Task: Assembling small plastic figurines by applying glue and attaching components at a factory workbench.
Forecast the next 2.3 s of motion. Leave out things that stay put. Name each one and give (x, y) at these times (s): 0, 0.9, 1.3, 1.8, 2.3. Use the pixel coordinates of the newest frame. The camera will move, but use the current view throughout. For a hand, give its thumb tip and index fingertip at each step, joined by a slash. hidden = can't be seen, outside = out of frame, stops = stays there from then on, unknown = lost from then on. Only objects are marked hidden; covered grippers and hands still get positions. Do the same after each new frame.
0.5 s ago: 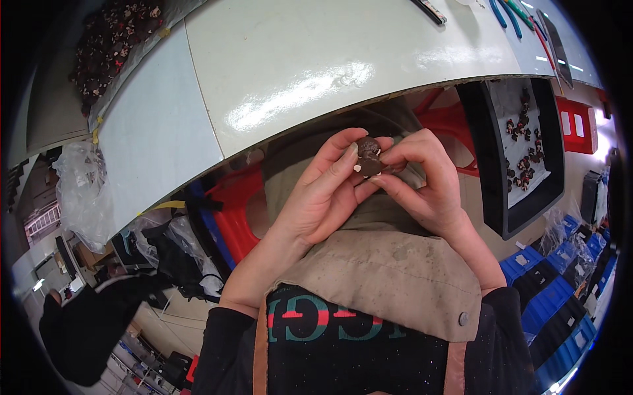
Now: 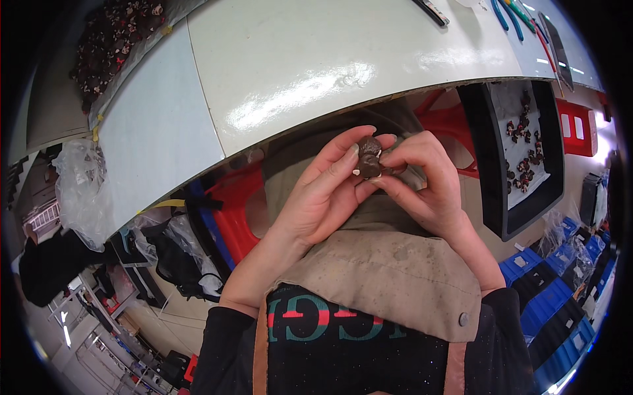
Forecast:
left hand: (349, 147)/(370, 125) (346, 153)/(362, 125) (346, 155)/(363, 126) (350, 161)/(363, 133) (343, 151)/(365, 129)

